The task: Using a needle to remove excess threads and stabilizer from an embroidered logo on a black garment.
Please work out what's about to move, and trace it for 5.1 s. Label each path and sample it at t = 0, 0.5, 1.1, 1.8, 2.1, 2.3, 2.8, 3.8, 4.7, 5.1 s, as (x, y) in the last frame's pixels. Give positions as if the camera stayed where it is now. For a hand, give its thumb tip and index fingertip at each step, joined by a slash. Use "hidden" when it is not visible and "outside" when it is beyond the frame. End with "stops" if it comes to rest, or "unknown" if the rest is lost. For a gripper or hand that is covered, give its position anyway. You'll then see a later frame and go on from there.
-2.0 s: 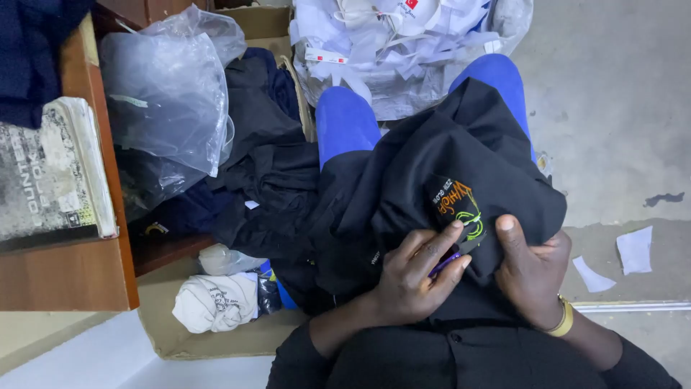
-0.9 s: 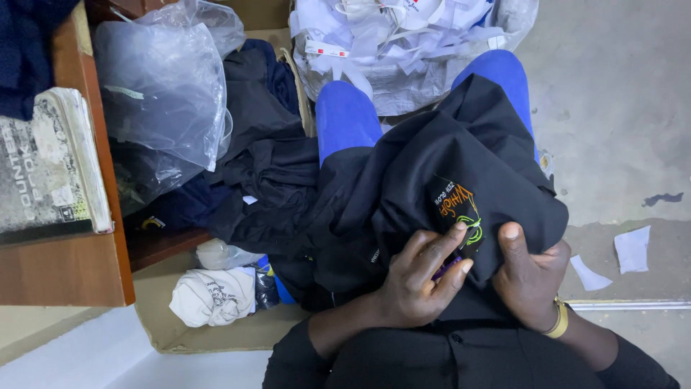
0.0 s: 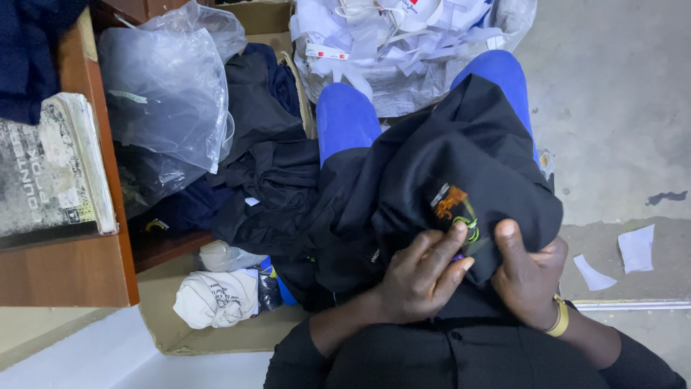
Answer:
purple thread snips: (458, 255) (452, 254) (448, 251) (455, 249) (433, 229) (435, 242) (438, 244) (440, 241) (420, 241) (426, 242)
left hand: (469, 264)/(459, 228) (461, 255)/(453, 234) (459, 255)/(451, 236) (454, 251)/(452, 232) (431, 237)/(424, 218) (436, 244)/(432, 226) (437, 246)/(435, 228) (445, 246)/(439, 229) (421, 240)/(419, 229) (421, 236)/(426, 231)
right hand: (505, 222)/(498, 235) (506, 224)/(501, 216) (506, 225)/(497, 219) (503, 242)/(505, 219) (512, 223)/(475, 207) (502, 224)/(470, 207) (504, 225)/(476, 205) (511, 238)/(513, 213) (508, 210)/(465, 207) (506, 212)/(462, 207)

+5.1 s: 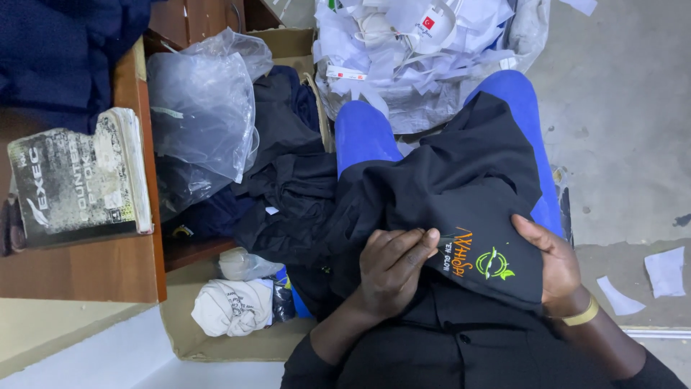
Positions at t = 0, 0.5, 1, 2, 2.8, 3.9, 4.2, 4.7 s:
left hand: (431, 239)/(435, 233) (433, 243)/(429, 220) (433, 250)/(439, 233) (430, 246)/(436, 235) (428, 244)/(435, 239) (435, 250)/(442, 243) (436, 252)/(438, 245) (433, 257)/(436, 245)
right hand: (515, 220)/(473, 216) (506, 291)/(491, 283) (526, 253)/(500, 246) (514, 266)/(510, 261) (506, 276)/(512, 260) (509, 257)/(481, 232) (512, 263)/(507, 262) (517, 253)/(492, 247)

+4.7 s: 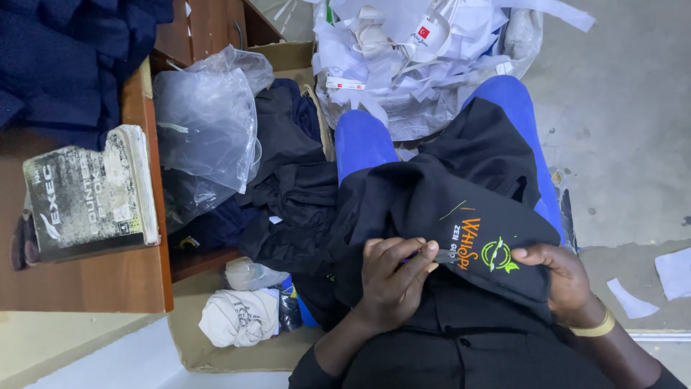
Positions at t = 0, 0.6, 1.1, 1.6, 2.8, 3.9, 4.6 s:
right hand: (518, 253)/(493, 248) (522, 270)/(522, 259) (511, 277)/(517, 263) (519, 265)/(513, 261) (534, 256)/(530, 244) (519, 245)/(473, 236) (523, 249)/(489, 242)

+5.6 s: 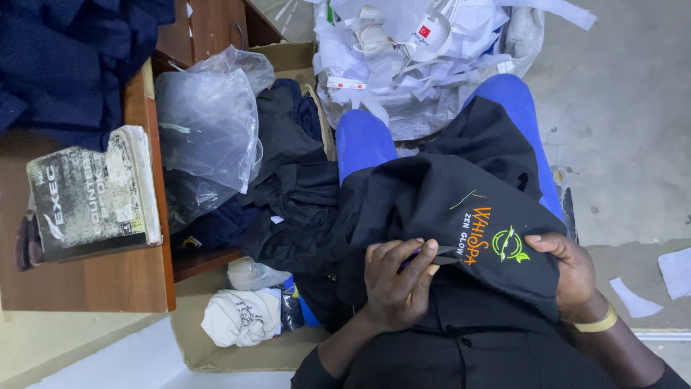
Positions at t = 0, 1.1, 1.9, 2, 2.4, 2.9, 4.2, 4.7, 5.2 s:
left hand: (432, 265)/(435, 244) (434, 250)/(436, 247) (433, 261)/(435, 245) (434, 263)/(434, 243) (432, 251)/(434, 244) (432, 252)/(436, 250) (430, 268)/(435, 247) (431, 257)/(434, 247) (431, 256)/(435, 248)

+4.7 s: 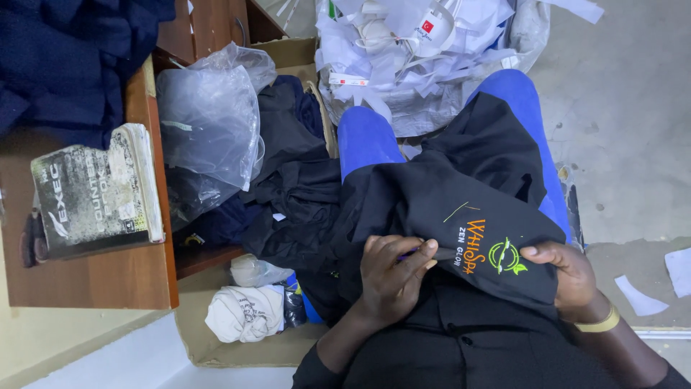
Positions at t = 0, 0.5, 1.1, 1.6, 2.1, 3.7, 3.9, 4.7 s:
black garment with embroidered logo: (453, 200) (454, 200) (452, 202) (450, 201) (451, 201) (477, 212) (461, 187) (484, 216)
purple thread snips: (428, 256) (429, 256) (432, 260) (430, 261) (429, 262) hidden hidden (471, 249)
left hand: (431, 255)/(434, 245) (431, 254)/(434, 246) (435, 265)/(439, 249) (436, 262)/(439, 250) (434, 261)/(438, 250) (380, 185)/(365, 153) (470, 248)/(492, 228) (476, 250)/(476, 220)
right hand: (526, 250)/(488, 237) (519, 263)/(518, 250) (520, 260)/(521, 248) (521, 261)/(518, 250) (519, 265)/(517, 252) (520, 214)/(494, 212) (518, 198)/(494, 203) (514, 220)/(500, 207)

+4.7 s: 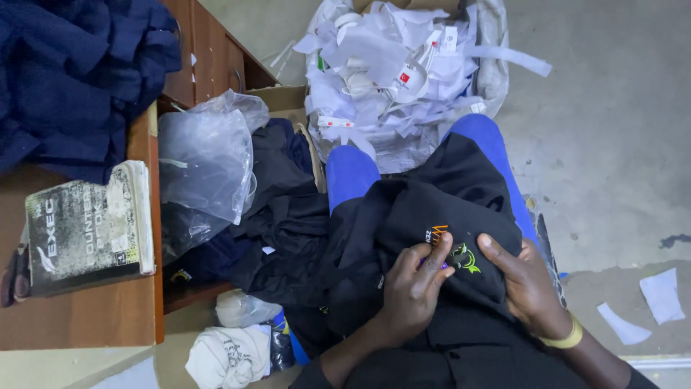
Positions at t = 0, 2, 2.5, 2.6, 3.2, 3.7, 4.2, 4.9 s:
black garment with embroidered logo: (437, 221) (416, 231) (496, 180) stops
purple thread snips: (444, 265) (255, 262) (250, 281) (391, 258) (391, 246) (361, 246) (357, 216) (419, 263)
black garment with embroidered logo: (287, 244) (286, 261) (237, 298) (250, 292) (447, 223) (419, 236) (412, 241) (386, 225)
left hand: (449, 267)/(446, 238) (256, 272)/(246, 259) (280, 302)/(297, 288) (436, 269)/(450, 263) (396, 244)/(402, 222) (362, 242)/(371, 238) (348, 221)/(347, 188) (428, 268)/(418, 238)
right hand: (480, 239)/(469, 229) (462, 213)/(457, 189) (382, 282)/(358, 278) (370, 266)/(351, 259) (629, 174)/(604, 173) (493, 256)/(477, 247) (471, 233)/(460, 219) (451, 245)/(445, 223)

